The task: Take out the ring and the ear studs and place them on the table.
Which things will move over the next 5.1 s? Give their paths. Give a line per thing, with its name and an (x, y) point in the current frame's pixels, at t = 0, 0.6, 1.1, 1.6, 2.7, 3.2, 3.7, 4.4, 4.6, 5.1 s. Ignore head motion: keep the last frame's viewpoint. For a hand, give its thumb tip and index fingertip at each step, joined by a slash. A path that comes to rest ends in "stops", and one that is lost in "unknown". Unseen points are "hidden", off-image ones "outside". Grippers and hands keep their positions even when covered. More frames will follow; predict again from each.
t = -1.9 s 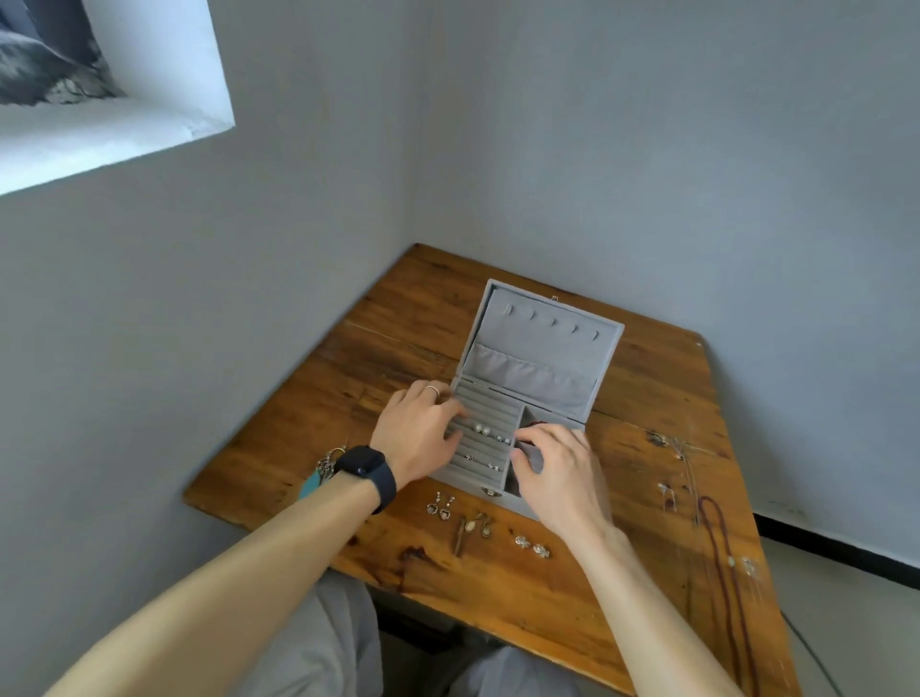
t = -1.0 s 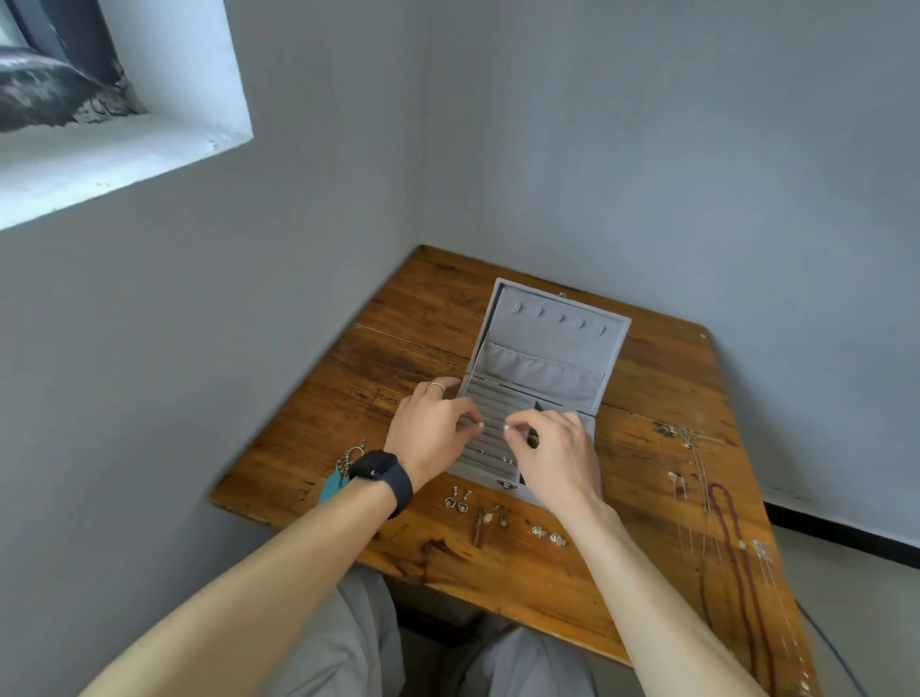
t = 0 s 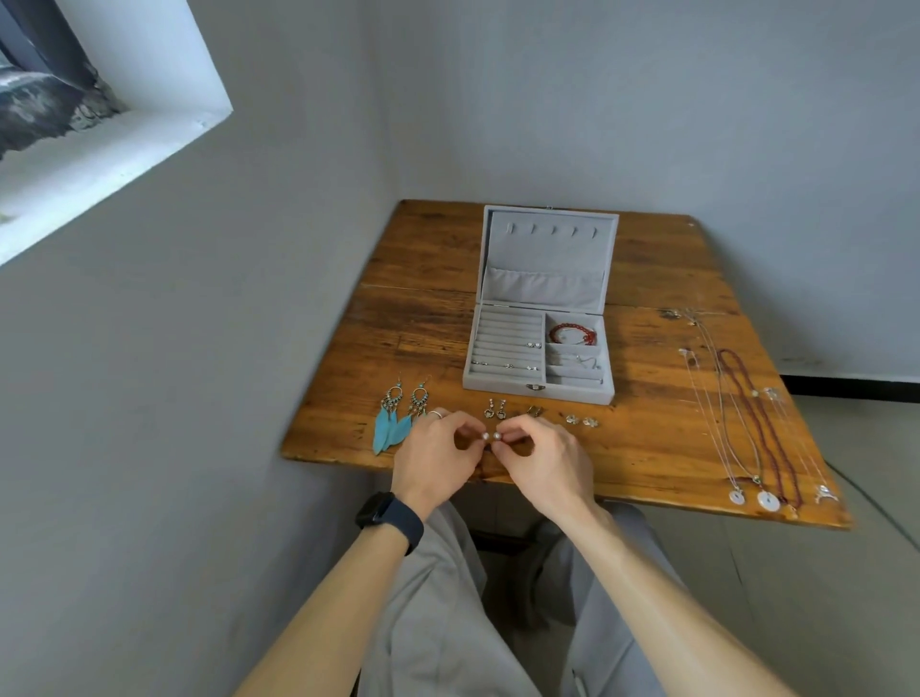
pale bead stud: (533, 345) (533, 345) (533, 345) (533, 345) hidden hidden (525, 349) (523, 443) stops
pale bead stud: (539, 345) (539, 345) (539, 345) (539, 345) hidden hidden (553, 350) (536, 446) stops
left hand: (480, 436)/(484, 423) (481, 432)/(482, 423) (480, 434)/(481, 423) (476, 430)/(478, 414) (522, 335)/(523, 332) (522, 333)/(525, 338) (523, 344)/(523, 347) (519, 436)/(518, 434) stops
right hand: (494, 443)/(498, 429) (498, 442)/(498, 430) (497, 442)/(501, 421) (511, 449)/(510, 427) (539, 336)/(538, 331) (544, 344)/(540, 334) (555, 346)/(554, 347) (540, 450)/(540, 445) stops

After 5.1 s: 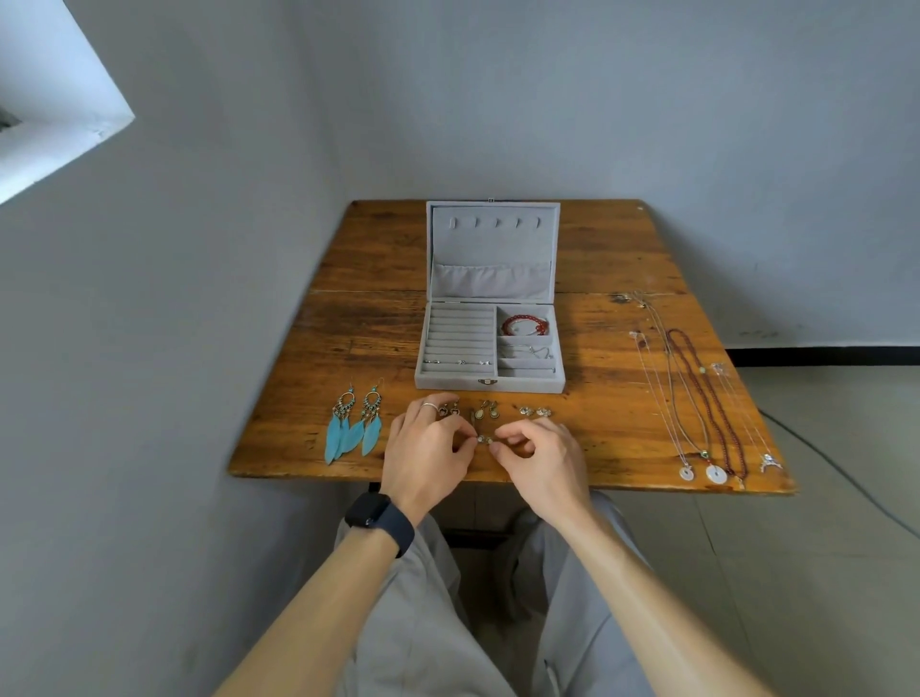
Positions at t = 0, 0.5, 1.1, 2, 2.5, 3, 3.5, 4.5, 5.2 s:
tiny silver stud: (428, 361) (428, 361) (428, 361) hidden hidden hidden (480, 410) (528, 444) (524, 443)
tiny silver stud: (436, 361) (436, 361) (436, 361) hidden hidden hidden (538, 429) (537, 444) (534, 442)
left hand: (473, 435)/(472, 426) (474, 435)/(471, 426) (448, 417)/(448, 393) (422, 351)/(427, 347) (418, 348)/(416, 347) (427, 350)/(427, 351) (477, 404)/(473, 404) (526, 437)/(524, 432) (522, 435)/(520, 429)
right hand: (491, 445)/(496, 434) (493, 446)/(497, 436) (503, 451)/(498, 431) (434, 357)/(429, 352) (447, 362)/(441, 354) (449, 346)/(446, 345) (540, 434)/(536, 434) (537, 446)/(540, 442) (535, 445)/(538, 430)

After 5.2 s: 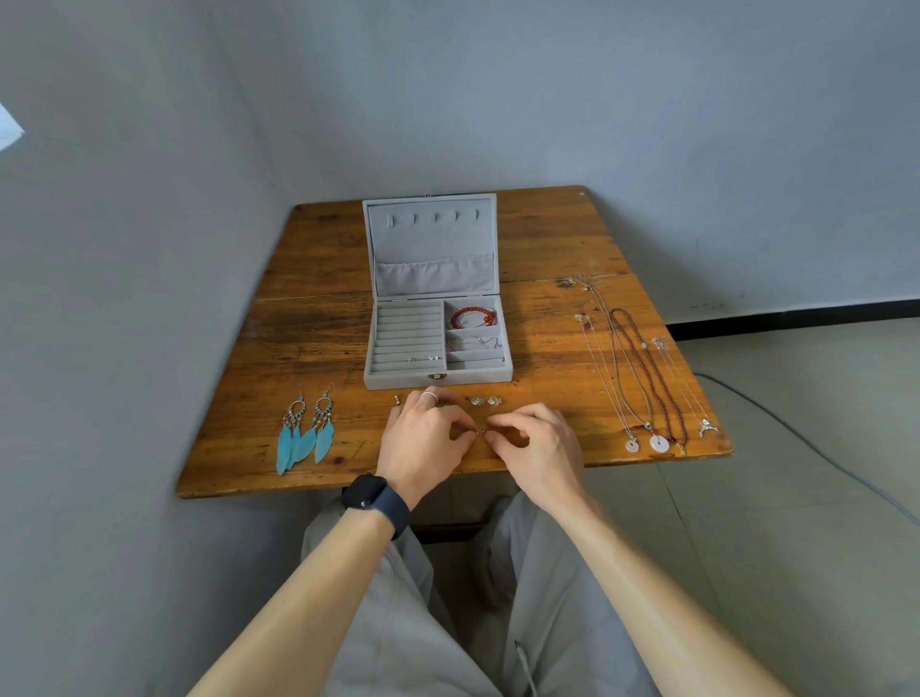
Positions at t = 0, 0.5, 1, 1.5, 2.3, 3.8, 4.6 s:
slim silver ear stud: hidden hidden hidden hidden hidden (377, 425) (390, 458)
slim silver ear stud: hidden hidden hidden hidden (487, 355) (484, 432) (400, 454)
left hand: (473, 425)/(472, 420) (395, 388)/(396, 359) (378, 343)/(384, 329) (400, 351)/(401, 345) (395, 351)/(408, 348) (377, 427)/(374, 423) (384, 458)/(387, 449)
right hand: (487, 434)/(490, 419) (500, 417)/(492, 400) (425, 338)/(418, 330) (408, 355)/(405, 348) (486, 356)/(484, 355) (488, 439)/(482, 434) (402, 461)/(404, 446)

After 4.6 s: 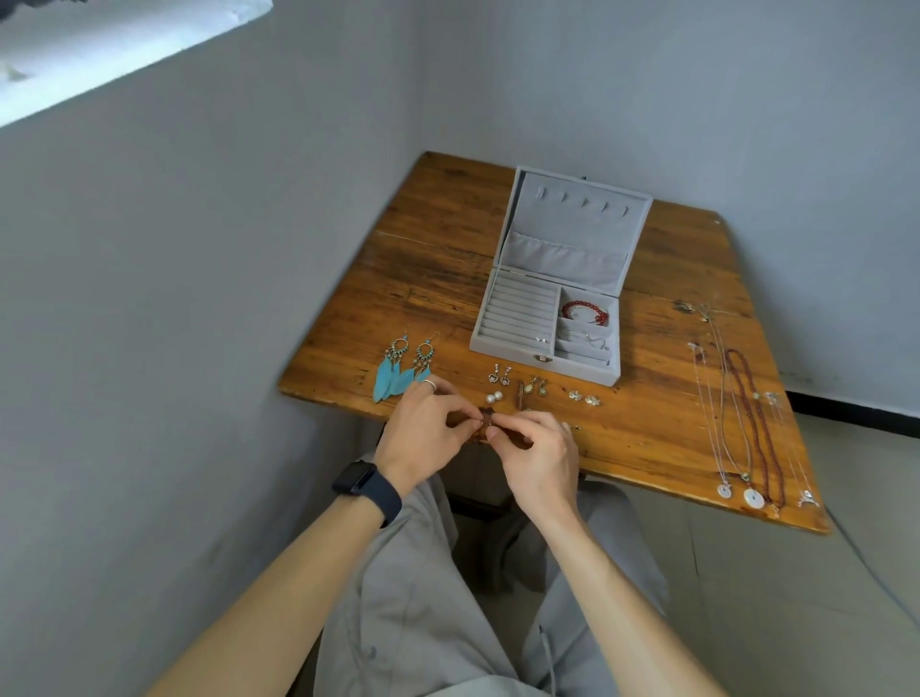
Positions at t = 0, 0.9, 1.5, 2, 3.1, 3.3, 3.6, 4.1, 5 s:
small round-headed stud: (539, 339) (539, 339) (539, 339) hidden hidden hidden hidden (521, 419) (521, 432)
small round-headed stud: (545, 341) (545, 341) (545, 341) hidden hidden hidden hidden (564, 437) (528, 434)
left hand: (477, 419)/(481, 412) (478, 422)/(479, 410) (468, 394)/(473, 383) (521, 322)/(527, 298) (529, 327)/(545, 320) (535, 331)/(535, 334) (534, 329)/(534, 331) (520, 422)/(520, 416) (520, 429)/(518, 423)
right hand: (493, 428)/(497, 414) (492, 433)/(499, 418) (523, 422)/(517, 401) (549, 327)/(545, 315) (617, 394)/(616, 391) (647, 429)/(646, 427) (631, 435)/(630, 430) (567, 441)/(565, 440) (532, 437)/(532, 428)

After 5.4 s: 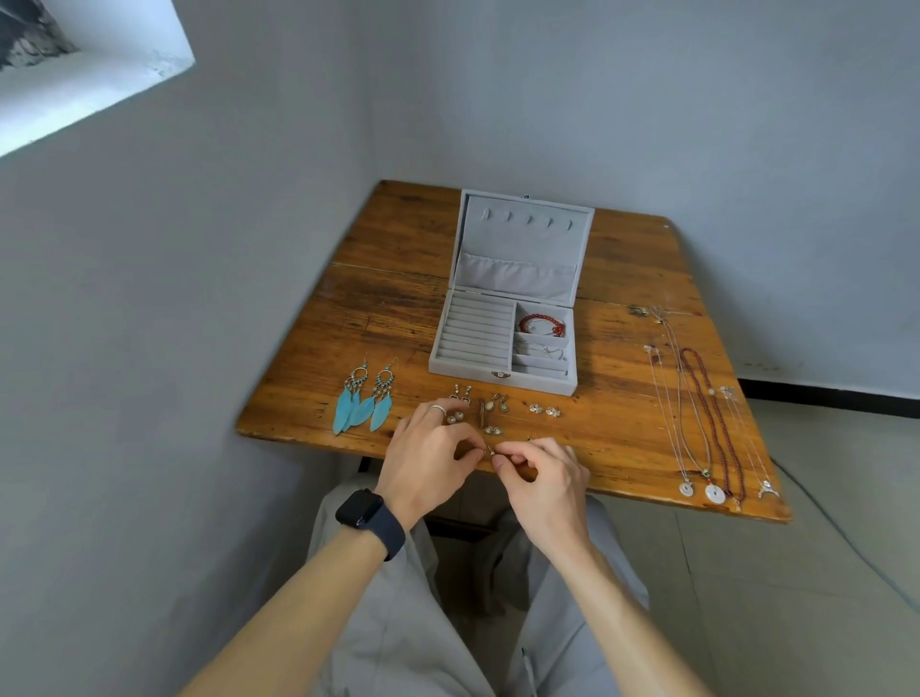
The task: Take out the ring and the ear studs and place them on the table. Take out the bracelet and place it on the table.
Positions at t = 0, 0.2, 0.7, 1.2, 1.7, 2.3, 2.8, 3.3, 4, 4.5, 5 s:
red cord bracelet: (542, 326) (542, 326) (542, 326) (542, 326) (528, 323) (541, 314) (610, 348) (605, 396) (601, 374) (598, 340) (600, 340)
silver bangle with red beads: hidden hidden hidden hidden hidden hidden (544, 320) (559, 323) (546, 302) (560, 314) (632, 327)
left hand: (481, 448)/(482, 440) (483, 447)/(483, 439) (483, 447)/(482, 437) (457, 374)/(464, 350) (485, 337)/(484, 309) (483, 336)/(486, 309) (501, 320)/(500, 305) (554, 321)/(545, 317) (539, 300)/(538, 298) (549, 310)/(549, 305) (623, 316)/(623, 317)
right hand: (499, 459)/(499, 448) (499, 459)/(499, 448) (499, 460)/(499, 447) (540, 416)/(536, 397) (534, 316)/(532, 316) (538, 305)/(537, 312) (624, 348)/(618, 336) (627, 397)/(621, 383) (616, 372)/(618, 364) (619, 332)/(621, 326) (697, 351)/(697, 345)

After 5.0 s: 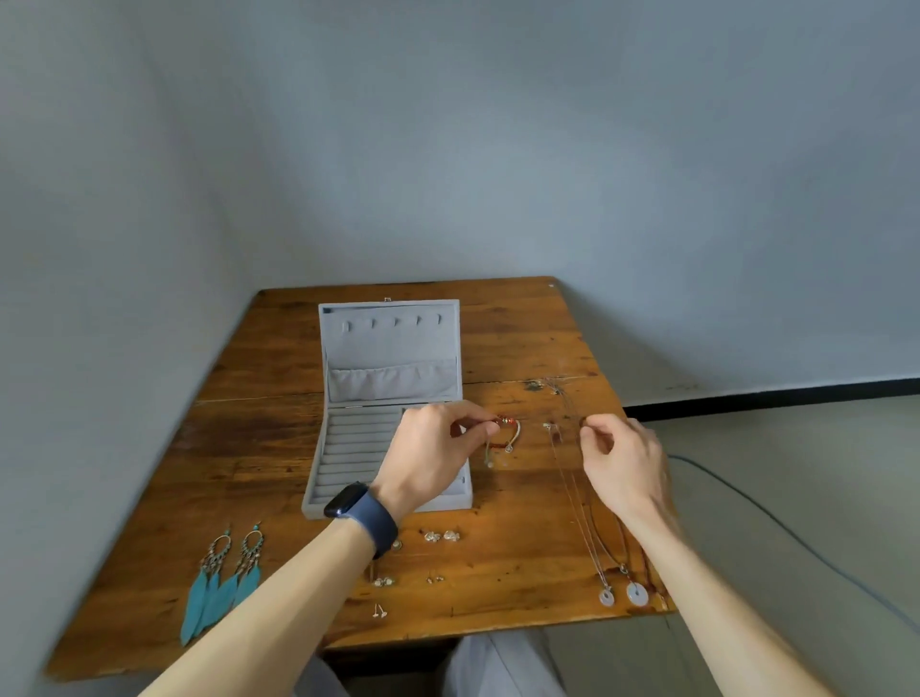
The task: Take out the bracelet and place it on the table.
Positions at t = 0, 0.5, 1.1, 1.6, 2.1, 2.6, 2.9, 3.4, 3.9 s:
silver bangle with red beads: (502, 435) (514, 478) (510, 474) stops
thin silver chain bracelet: (439, 460) (439, 460) (439, 460) (439, 460) (423, 459) (408, 458) (425, 451) (456, 438) (456, 479)
left hand: (493, 422)/(495, 421) (502, 452)/(487, 451) (489, 440)/(483, 442) (376, 462)/(378, 427) (365, 470)/(365, 431) (364, 469)/(363, 431) (364, 469)/(363, 431) (362, 470)/(363, 431) (456, 481)/(466, 459)
right hand: (587, 429)/(588, 421) (631, 481)/(658, 468) (621, 491)/(659, 468) (515, 451)/(531, 421) (427, 451)/(424, 447) (399, 456)/(404, 452) (410, 448)/(415, 439) (459, 410)/(453, 423) (455, 458)/(454, 467)

